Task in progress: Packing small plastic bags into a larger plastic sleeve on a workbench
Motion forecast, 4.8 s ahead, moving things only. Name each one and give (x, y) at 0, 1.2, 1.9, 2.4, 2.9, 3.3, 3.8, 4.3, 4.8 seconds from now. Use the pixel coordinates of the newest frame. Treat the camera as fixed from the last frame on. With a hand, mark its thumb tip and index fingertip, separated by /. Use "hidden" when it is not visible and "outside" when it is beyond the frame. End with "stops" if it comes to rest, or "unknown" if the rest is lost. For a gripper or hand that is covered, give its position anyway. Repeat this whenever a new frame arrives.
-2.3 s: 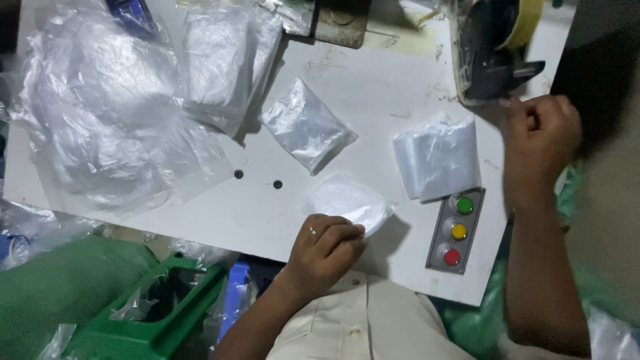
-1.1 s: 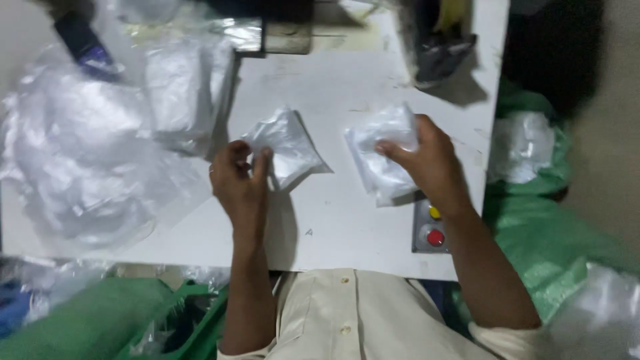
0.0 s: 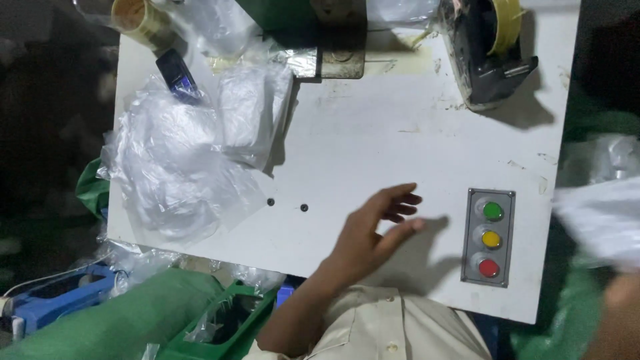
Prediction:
stack of small plastic bags: (400, 12) (400, 12) (417, 81) (443, 170) (480, 191) (457, 175) (420, 284) (418, 241) (421, 245)
loose bunch of small plastic bags: (215, 25) (215, 25) (197, 36) (333, 191) (324, 186) stops
left hand: (420, 225)/(411, 184) outside/(188, 25) (214, 91)/(174, 77) (323, 192)/(292, 164) (434, 220)/(437, 211) (432, 225)/(428, 209) (399, 293)/(358, 303) (410, 252)/(412, 259) (237, 208)/(237, 211)
right hand: (499, 267)/(507, 244) (419, 4)/(431, 4) (424, 122)/(476, 108) (454, 196)/(473, 181) (566, 285)/(528, 205) (475, 222)/(479, 181) (445, 325)/(453, 256) (419, 262)/(445, 223) (440, 256)/(421, 221)

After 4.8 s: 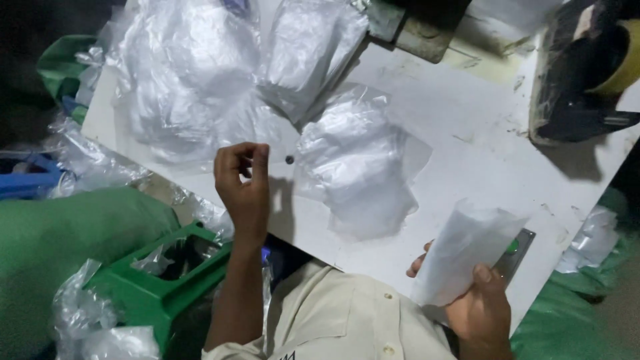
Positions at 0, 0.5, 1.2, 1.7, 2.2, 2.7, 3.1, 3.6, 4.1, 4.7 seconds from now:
stack of small plastic bags: (462, 252) (441, 246) (429, 238) (423, 261) (429, 224) (436, 215) (435, 221) (420, 257) (415, 261) (453, 220)
clear plastic sleeve: hidden (267, 142) (389, 218) (413, 247) (438, 226) (434, 215) (434, 221) (419, 258) (414, 262) (452, 221)
left hand: (263, 147)/(259, 150) (268, 163)/(269, 157) (382, 197)/(384, 206) (435, 244)/(428, 234) (477, 266)/(471, 249) (434, 231)/(441, 217) (425, 209)/(431, 201) (420, 243)/(418, 237) (416, 232)/(410, 226) (447, 249)/(444, 248)
right hand: (479, 269)/(457, 227) (437, 245)/(452, 224) (426, 244)/(439, 232) (426, 231)/(439, 211) (463, 245)/(456, 232) (447, 237)/(461, 225) (402, 276)/(419, 248) (431, 264)/(436, 253) (433, 257)/(438, 240) (632, 141)/outside

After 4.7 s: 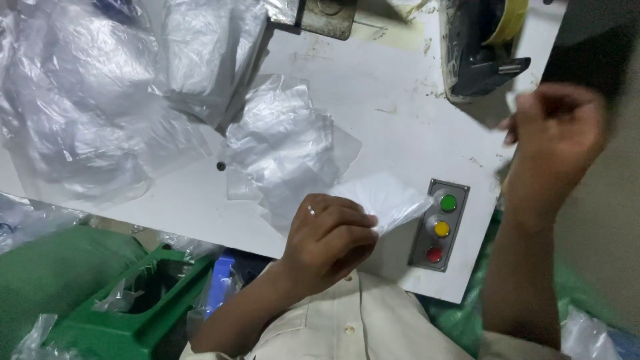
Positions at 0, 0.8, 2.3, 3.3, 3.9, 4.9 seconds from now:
stack of small plastic bags: (382, 202) (381, 192) (429, 188) stops
loose bunch of small plastic bags: (285, 150) (285, 150) (285, 150) (369, 288) (349, 265) (372, 204)
clear plastic sleeve: (382, 202) (381, 192) (429, 188) stops
left hand: (375, 234)/(372, 234) (389, 215)/(392, 228) (230, 161)/(214, 157) (333, 308)/(323, 300) (325, 274)/(299, 294) (189, 167)/(180, 169)
right hand: (523, 93)/(541, 93) (481, 178)/(474, 199) (332, 211)/(336, 164) (407, 202)/(384, 190) (379, 265)/(381, 226) (353, 228)/(362, 206)

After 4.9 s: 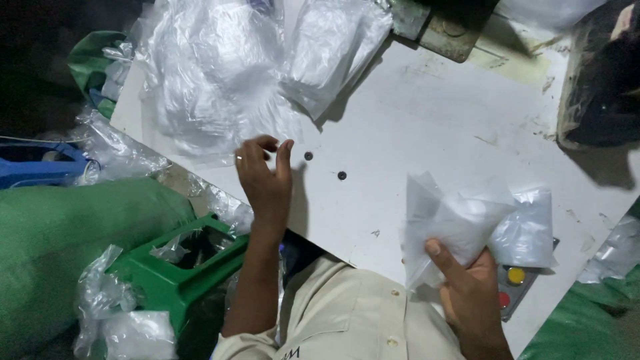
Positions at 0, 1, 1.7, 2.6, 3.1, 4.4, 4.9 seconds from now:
loose bunch of small plastic bags: (455, 225) (412, 228) (434, 250) (419, 194) (415, 214) (397, 250) (409, 207)
clear plastic sleeve: (268, 125) (391, 210) (415, 211) (420, 194) (416, 214) (398, 250) (412, 207)
left hand: (291, 147)/(282, 148) (372, 185)/(375, 209) (441, 221)/(434, 214) (415, 213)/(410, 189) (405, 205)/(410, 205) (393, 231)/(385, 227) (399, 233)/(393, 234)
right hand: (432, 243)/(442, 225) (412, 234)/(415, 221) (442, 226)/(455, 196) (423, 209)/(441, 194) (406, 256)/(417, 226) (407, 237)/(413, 231) (599, 164)/(619, 163)

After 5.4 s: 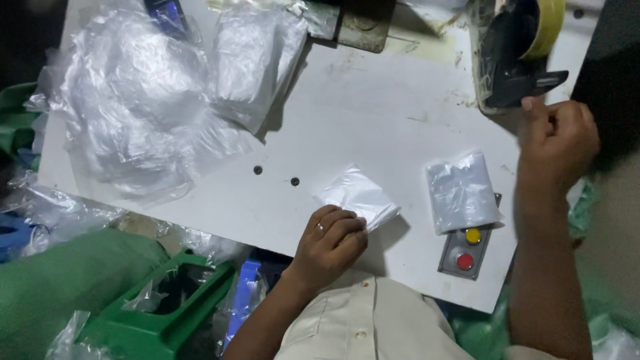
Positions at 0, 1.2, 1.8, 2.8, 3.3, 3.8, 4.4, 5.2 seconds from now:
stack of small plastic bags: (462, 192) (462, 192) (450, 200) hidden hidden hidden hidden hidden
loose bunch of small plastic bags: (357, 198) (413, 238) (453, 188) hidden hidden hidden hidden hidden
stack of small plastic bags: outside outside outside outside outside (453, 1) (476, 172) (414, 273)
loose bunch of small plastic bags: outside outside outside outside outside (289, 62) (347, 168) (332, 165)
clear plastic sleeve: (462, 192) (462, 192) (450, 200) hidden hidden hidden hidden hidden
clear plastic sleeve: (357, 198) (413, 238) (453, 188) hidden hidden hidden hidden hidden
left hand: (367, 229)/(362, 236) (398, 222)/(382, 216) (388, 209)/(384, 207) (346, 151)/(355, 149) outside unknown
right hand: (526, 98)/(539, 125) (409, 240)/(412, 224) (456, 187)/(478, 176) (504, 152)/(502, 140) outside (458, 26)/(511, 14) (499, 191)/(546, 174) (517, 271)/(443, 210)

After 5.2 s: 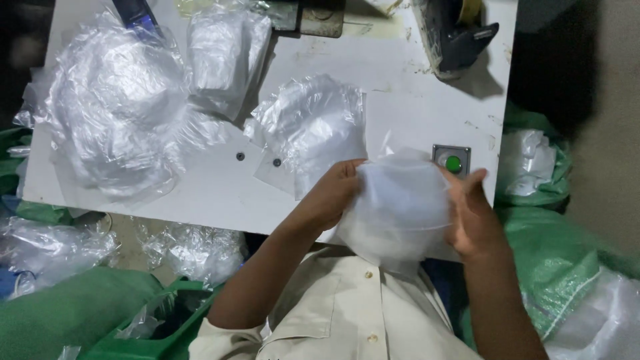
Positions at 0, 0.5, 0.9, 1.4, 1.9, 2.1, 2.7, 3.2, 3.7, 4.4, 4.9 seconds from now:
stack of small plastic bags: (398, 208) (389, 205) (397, 182) (387, 246) (401, 199) (379, 204) (391, 192) (377, 185) (358, 192) (384, 190) (383, 182)
clear plastic sleeve: hidden hidden hidden hidden hidden hidden (189, 138) (213, 150) (342, 188) (387, 178) (397, 181)
left hand: (379, 189)/(386, 180) (380, 190)/(367, 210) (399, 182)/(391, 188) (370, 262)/(348, 273) (360, 200)/(340, 177) (364, 202)/(365, 190) (182, 133)/(184, 143) (199, 147)/(197, 154) (328, 182)/(336, 177) (396, 192)/(392, 181) (433, 196)/(427, 190)
right hand: (484, 171)/(418, 154) (407, 223)/(402, 177) (411, 192)/(413, 163) (406, 264)/(399, 237) (397, 210)/(398, 200) (370, 224)/(384, 190) (383, 195)/(390, 171) (374, 188)/(376, 174) (365, 194)/(366, 183) (387, 193)/(398, 163) (415, 210)/(413, 208)

